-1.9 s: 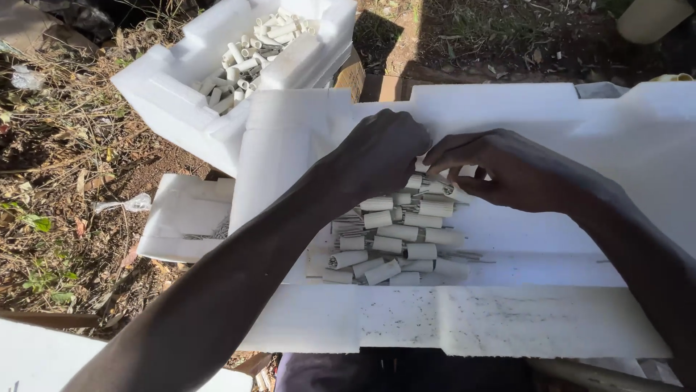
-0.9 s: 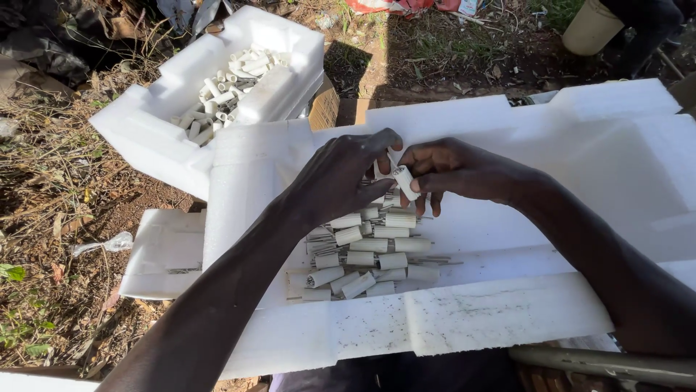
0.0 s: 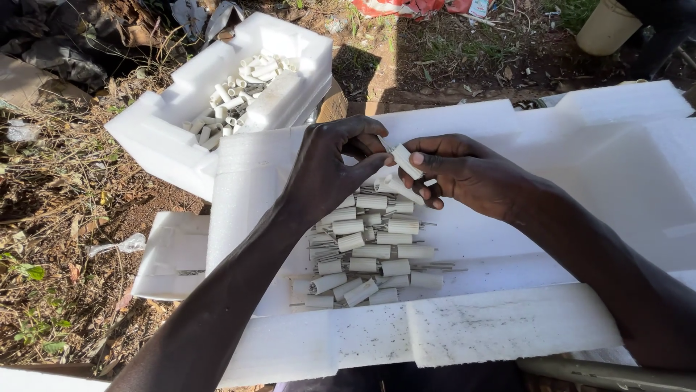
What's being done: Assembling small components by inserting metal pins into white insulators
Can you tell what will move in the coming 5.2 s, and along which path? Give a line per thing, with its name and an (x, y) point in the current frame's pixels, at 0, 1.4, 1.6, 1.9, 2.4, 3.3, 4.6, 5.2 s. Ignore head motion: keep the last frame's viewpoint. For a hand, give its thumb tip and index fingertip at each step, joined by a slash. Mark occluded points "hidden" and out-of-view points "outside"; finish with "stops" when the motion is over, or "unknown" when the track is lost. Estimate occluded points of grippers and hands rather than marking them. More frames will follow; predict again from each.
white ribbed insulator tube: (407, 161) (414, 144) (408, 139) (402, 127) (395, 120) (387, 93) (378, 106) (391, 135)
left hand: (385, 156)/(391, 134) (406, 158)/(405, 156) (400, 154)/(401, 151) (396, 140)/(399, 138) (392, 145)/(389, 143) (382, 111)/(377, 112) (385, 121)/(366, 123) (401, 147)/(401, 136)
right hand: (411, 161)/(390, 171) (408, 166)/(401, 143) (417, 147)/(414, 113) (430, 120)/(418, 112) (431, 137)/(394, 141) (391, 102)/(391, 114) (409, 137)/(408, 148) (406, 175)/(395, 178)

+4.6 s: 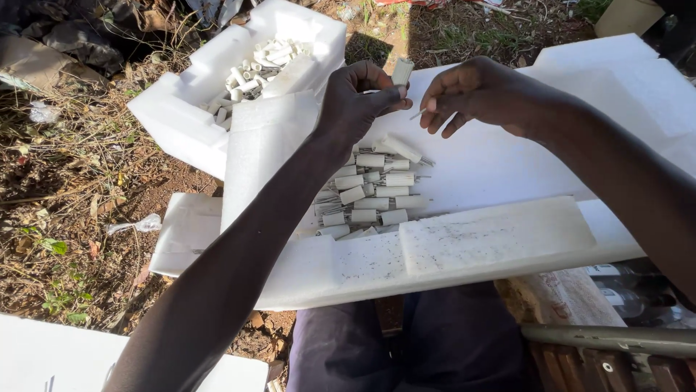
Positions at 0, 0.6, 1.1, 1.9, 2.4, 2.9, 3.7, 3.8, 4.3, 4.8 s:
white ribbed insulator tube: (401, 74) (411, 104) (414, 95) (416, 95) (411, 91) (426, 93) (394, 114) (394, 115) (399, 115) (404, 115)
bunch of thin metal pins: hidden (427, 138) (430, 134) (425, 137) (439, 126) (442, 135) (448, 132) (448, 131) (451, 145) (448, 157)
left hand: (408, 89)/(388, 92) (421, 116)/(421, 106) (424, 104)/(423, 98) (428, 101)/(429, 92) (412, 87)/(410, 76) (428, 96)/(431, 75) (405, 79)/(414, 90) (405, 80)/(416, 93) (403, 86)/(414, 95) (410, 126)/(436, 81)
right hand: (429, 106)/(428, 117) (424, 144)/(413, 147) (431, 127)/(415, 134) (428, 104)/(405, 141) (426, 98)/(431, 136) (434, 106)/(416, 137) (432, 99)/(430, 132) (433, 96)/(428, 133) (440, 83)/(417, 136) (431, 112)/(416, 117)

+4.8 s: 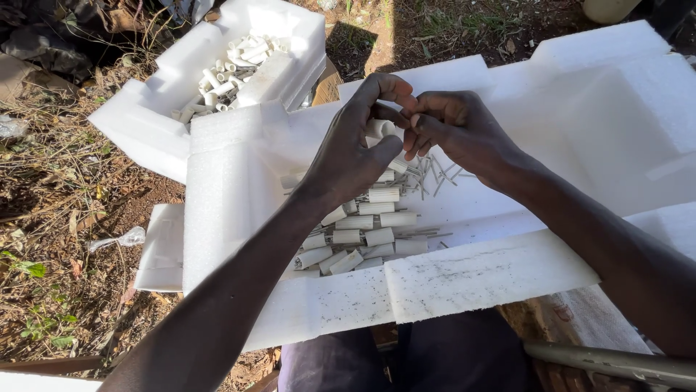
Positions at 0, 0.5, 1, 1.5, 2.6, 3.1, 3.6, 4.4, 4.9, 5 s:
white ribbed insulator tube: (380, 130) (388, 119) (428, 105) (446, 116) (442, 142) (432, 139) (432, 133) (419, 115) (412, 120) (409, 124)
white ribbed insulator tube: (397, 164) (397, 164) (397, 164) hidden (376, 145) (369, 150) (376, 141) (383, 118) (380, 107) (377, 109)
left hand: (387, 142)/(413, 89) (404, 131)/(412, 73) (385, 134)/(398, 138) (389, 171)/(400, 167) (375, 151)/(393, 133) (371, 158)/(391, 139) (376, 151)/(395, 127) (393, 123)/(399, 116) (394, 127)/(402, 107) (406, 131)/(404, 106)
right hand: (411, 122)/(396, 127) (398, 137)/(389, 110) (419, 105)/(426, 112) (417, 106)/(423, 128) (417, 139)/(406, 148) (423, 150)/(411, 153) (417, 149)/(407, 141) (413, 127)/(413, 104) (414, 117)/(415, 105) (411, 122)/(415, 119)

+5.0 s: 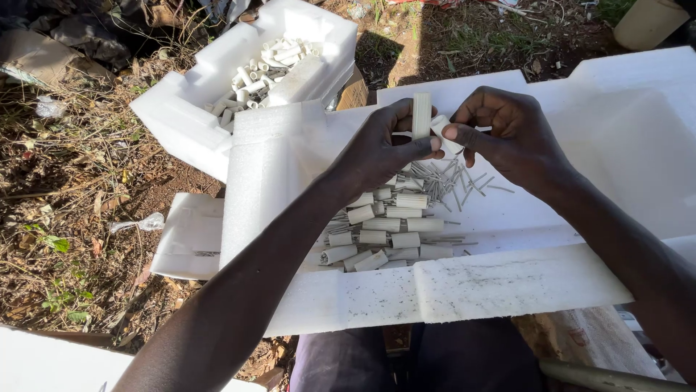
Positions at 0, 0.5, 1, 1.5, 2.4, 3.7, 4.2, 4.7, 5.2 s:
white ribbed insulator tube: (448, 134) (424, 126) (225, 115) hidden hidden hidden hidden hidden hidden
white ribbed insulator tube: (421, 117) (395, 108) (221, 105) hidden hidden hidden hidden hidden hidden
white ribbed insulator tube: hidden hidden hidden hidden hidden (423, 146) (412, 136) (408, 143) (411, 141)
left hand: (445, 140)/(444, 116) (423, 123)/(430, 113) (213, 93)/(209, 108) (231, 22)/(218, 24) (387, 173)/(390, 170) (417, 144)/(418, 132) (412, 149)/(425, 126) (414, 147)/(432, 131) (415, 142)/(427, 126)
right hand: (451, 132)/(454, 129) (446, 128)/(429, 124) (453, 131)/(433, 134) (440, 153)/(425, 147) (422, 161)/(417, 163) (438, 155)/(426, 154) (445, 144)/(430, 137) (438, 153)/(422, 141) (441, 149)/(423, 146)

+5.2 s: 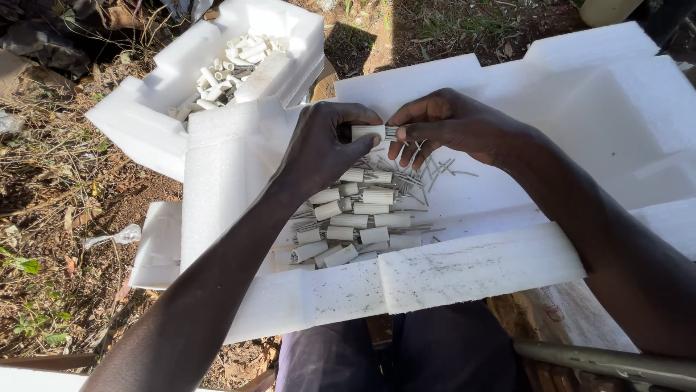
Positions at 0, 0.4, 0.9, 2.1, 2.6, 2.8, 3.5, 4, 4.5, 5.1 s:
white ribbed insulator tube: (368, 134) (366, 131) (366, 133) (366, 137) (371, 135) (378, 136) (428, 120) (428, 115) (433, 110) (425, 120)
white ribbed insulator tube: hidden hidden hidden hidden hidden hidden hidden (363, 132) (358, 117) (357, 118)
left hand: (372, 134)/(382, 118) (373, 134)/(381, 118) (372, 134)/(379, 119) (377, 144)/(381, 124) (369, 147)/(369, 124) (376, 151)/(372, 121) (326, 169)/(340, 172) (364, 138)/(370, 120) (358, 124)/(367, 104) (358, 127)/(368, 106)
right hand: (398, 139)/(382, 137) (406, 136)/(388, 133) (400, 144)/(385, 142) (391, 142)/(380, 140) (389, 147)/(378, 139) (385, 153)/(375, 142) (390, 124)/(401, 133) (406, 131)/(388, 137) (397, 123)/(391, 135) (391, 137)/(382, 140)

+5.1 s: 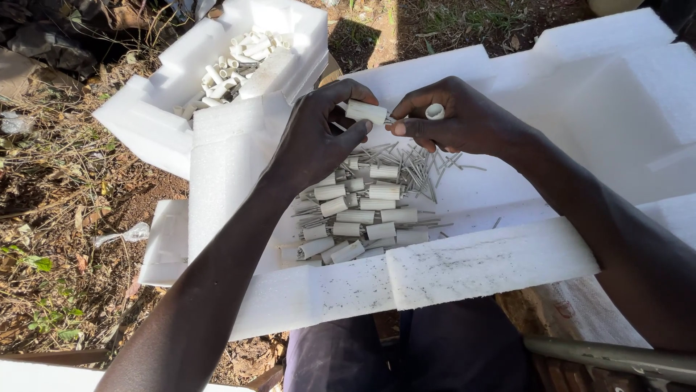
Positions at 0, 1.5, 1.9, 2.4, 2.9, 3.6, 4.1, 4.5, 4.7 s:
white ribbed insulator tube: (435, 113) (433, 118) (427, 119) (424, 127) (428, 118) (445, 88) (450, 95) (450, 97) (451, 104)
white ribbed insulator tube: (367, 112) (369, 113) (371, 121) (366, 112) (373, 126) (404, 94) (413, 100) (421, 99) (430, 96)
left hand: (367, 121)/(378, 100) (369, 122)/(380, 99) (372, 127)/(386, 104) (363, 121)/(381, 101) (374, 134)/(385, 113) (383, 161)/(381, 165) (375, 169)/(386, 171) stops
right hand: (401, 131)/(391, 135) (404, 134)/(394, 140) (399, 134)/(388, 134) (401, 140)/(385, 134) (398, 133)/(389, 134) (409, 86)/(415, 88) (409, 88)/(411, 100) (416, 76)/(416, 100) (422, 68)/(424, 100)

